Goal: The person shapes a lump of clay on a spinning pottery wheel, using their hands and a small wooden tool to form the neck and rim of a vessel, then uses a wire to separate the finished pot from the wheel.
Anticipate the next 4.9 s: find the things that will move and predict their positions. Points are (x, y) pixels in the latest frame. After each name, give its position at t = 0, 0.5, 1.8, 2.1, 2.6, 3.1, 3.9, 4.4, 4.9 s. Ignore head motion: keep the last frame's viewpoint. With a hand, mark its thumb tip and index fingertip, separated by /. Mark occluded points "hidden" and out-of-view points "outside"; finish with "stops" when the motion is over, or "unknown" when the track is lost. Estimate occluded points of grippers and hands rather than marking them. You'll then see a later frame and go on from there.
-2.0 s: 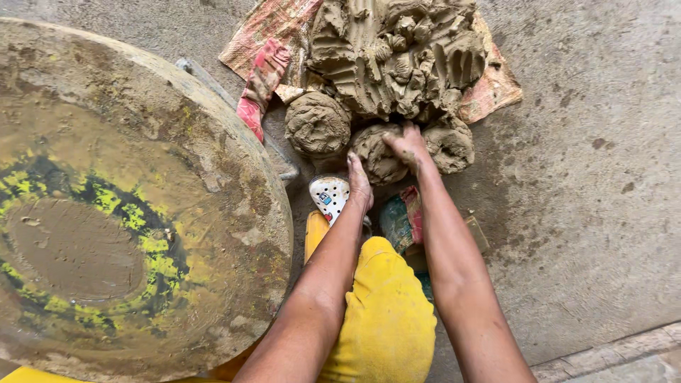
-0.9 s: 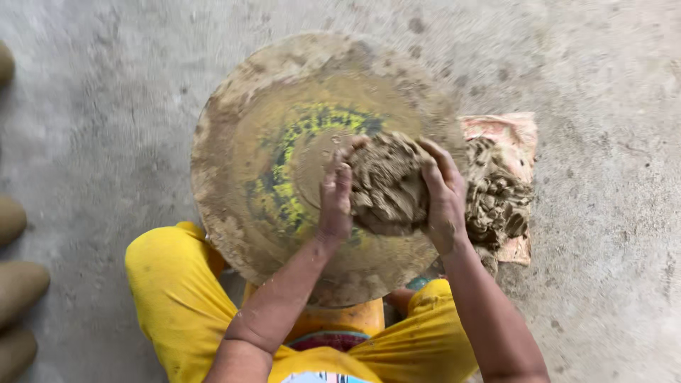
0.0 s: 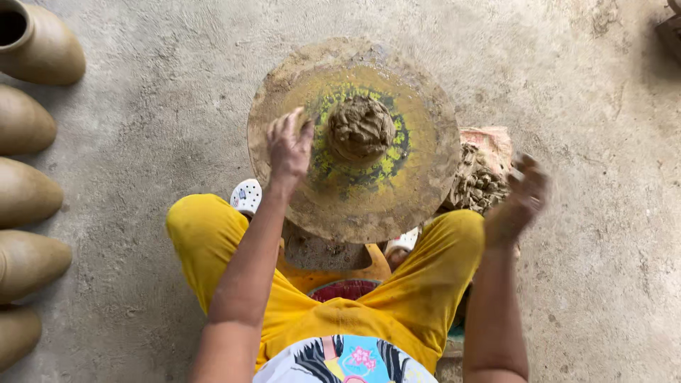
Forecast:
round lump of brown clay: (360, 129) (355, 144) (357, 144) (358, 137) (358, 135) (363, 146) (357, 143) stops
round clay-stained pottery wheel: (354, 140) (354, 140) (354, 140) (351, 147) (353, 151) (357, 155) (355, 164) stops
left hand: (306, 127)/(297, 116) (353, 138)/(336, 116) (262, 131)/(227, 122) (260, 167)/(249, 166) (343, 243)/(334, 239) (367, 272)/(373, 269) (368, 282)/(373, 280) stops
right hand: (529, 173)/(521, 164) (379, 141)/(384, 131) (367, 142)/(372, 121) (385, 96)/(390, 76) (387, 81)/(398, 56) (370, 116)/(372, 94) (362, 108)/(360, 84) (368, 114)/(358, 89) (371, 109)/(362, 89)

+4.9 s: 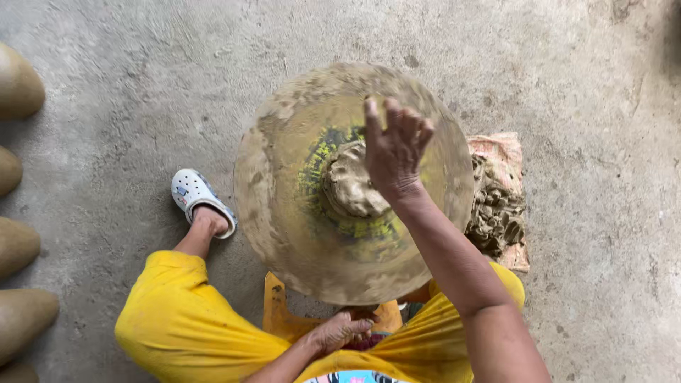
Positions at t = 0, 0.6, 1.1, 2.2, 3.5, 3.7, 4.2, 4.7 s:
round lump of brown clay: (360, 180) (365, 175) (347, 175) (347, 175) (349, 170) (348, 179) (351, 172) (355, 173)
round clay-stained pottery wheel: (353, 184) (357, 173) (350, 178) (290, 172) (344, 172) (341, 182) (347, 171) (351, 174)
small handful of clay: hidden hidden hidden (435, 162) (348, 163) hidden hidden hidden
left hand: (368, 320)/(374, 314) (371, 307)/(376, 303) (218, 172)/(201, 157) (181, 262)/(168, 260) (257, 216)/(237, 210) (267, 233)/(262, 232) (317, 275)/(322, 286) (368, 308)/(361, 291)
right hand: (376, 132)/(366, 111) (361, 139)/(355, 113) (538, 152)/(561, 137) (419, 174)/(422, 166) (362, 185)/(349, 172) (388, 129)/(380, 119) (375, 86)/(385, 50) (379, 108)/(389, 73)

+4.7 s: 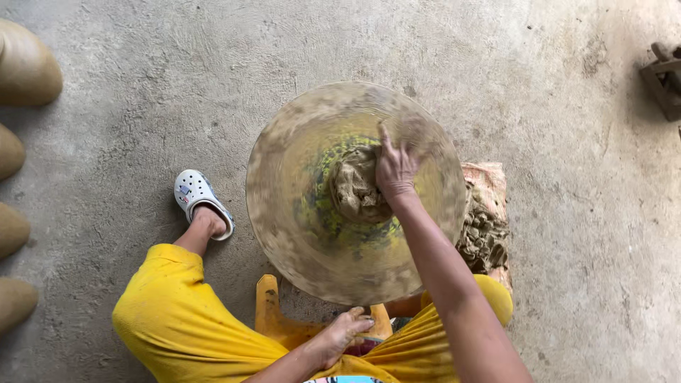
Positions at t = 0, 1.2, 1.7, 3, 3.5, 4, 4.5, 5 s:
left hand: (372, 322)/(361, 308) (359, 312)/(366, 315) (355, 312)/(360, 319) (266, 182)/(242, 171) (268, 210)/(249, 206) (259, 173)/(239, 164) (262, 212)/(245, 207) (257, 186)/(247, 182)
right hand: (392, 129)/(406, 99) (367, 136)/(363, 108) (371, 144)/(370, 118) (365, 181)/(390, 150) (372, 172)/(382, 148) (365, 178)/(409, 146) (373, 174)/(384, 153) (368, 183)/(400, 157)

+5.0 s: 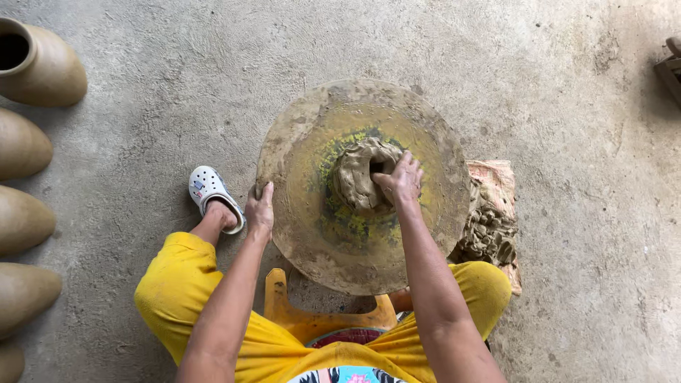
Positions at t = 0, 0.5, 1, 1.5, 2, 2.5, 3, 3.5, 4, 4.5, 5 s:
left hand: (271, 184)/(263, 182) (278, 220)/(265, 219) (264, 191)/(261, 192) (273, 225)/(265, 225) (266, 197)/(262, 197) (275, 230)/(259, 229) (265, 219)/(258, 216) (270, 226)/(258, 225) (268, 240)/(261, 237) (254, 209)/(248, 205) (273, 254)/(264, 251)
right hand: (375, 181)/(406, 157) (380, 175)/(395, 157) (372, 184)/(407, 158) (377, 171)/(392, 152) (374, 181)/(402, 157) (375, 175)/(395, 142) (372, 179)/(398, 159) (370, 182)/(402, 141) (373, 180)/(390, 158) (360, 184)/(401, 138) (371, 177)/(380, 151)

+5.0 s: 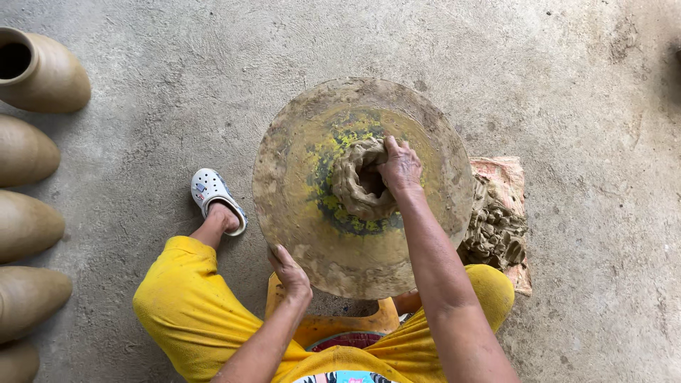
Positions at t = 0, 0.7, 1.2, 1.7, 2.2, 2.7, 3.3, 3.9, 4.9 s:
left hand: (279, 246)/(271, 243) (266, 222)/(261, 219) (259, 227)/(252, 223) (286, 252)/(276, 249) (265, 223)/(253, 221) (311, 270)/(311, 270) (283, 252)/(271, 248) (283, 243)/(262, 241) (308, 257)/(291, 251)
right hand: (377, 169)/(386, 142) (377, 174)/(395, 141) (365, 181)/(395, 123) (380, 166)/(382, 144) (365, 184)/(398, 136) (376, 171)/(377, 138) (386, 173)/(377, 141) (380, 178)/(386, 127) (374, 175)/(395, 122)

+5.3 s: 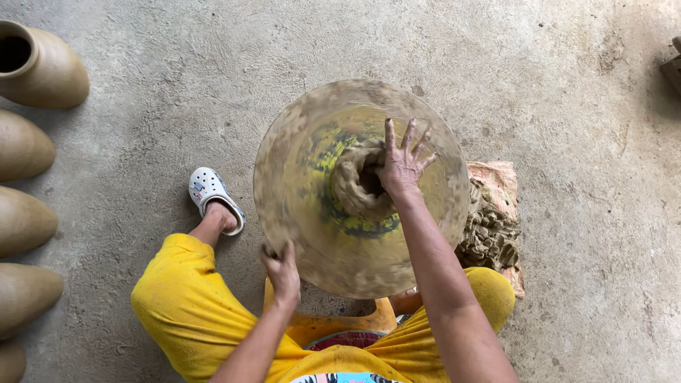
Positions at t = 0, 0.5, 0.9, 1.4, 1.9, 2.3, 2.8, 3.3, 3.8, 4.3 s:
round lump of brown clay: (367, 181) (372, 173) (370, 165) (368, 167) (366, 164) stops
round clay-stained pottery wheel: (362, 188) (360, 180) (358, 173) (357, 175) (356, 173) stops
left hand: (287, 239)/(263, 240) (264, 172)/(246, 171) (340, 278)/(331, 292) (354, 301)/(347, 294) (354, 293)/(357, 288) (264, 185)/(234, 183) (260, 194)/(227, 195) (269, 195)/(239, 196) (298, 247)/(272, 244) (279, 215)/(244, 217)
right hand: (387, 175)/(390, 120) (412, 187)/(409, 177) (396, 200)/(400, 189) (394, 204)/(398, 187) (391, 203)/(397, 189) (389, 204)/(396, 189) (386, 204)/(395, 191) (387, 202)/(394, 189) (383, 201)/(393, 190) (383, 202)/(388, 192)

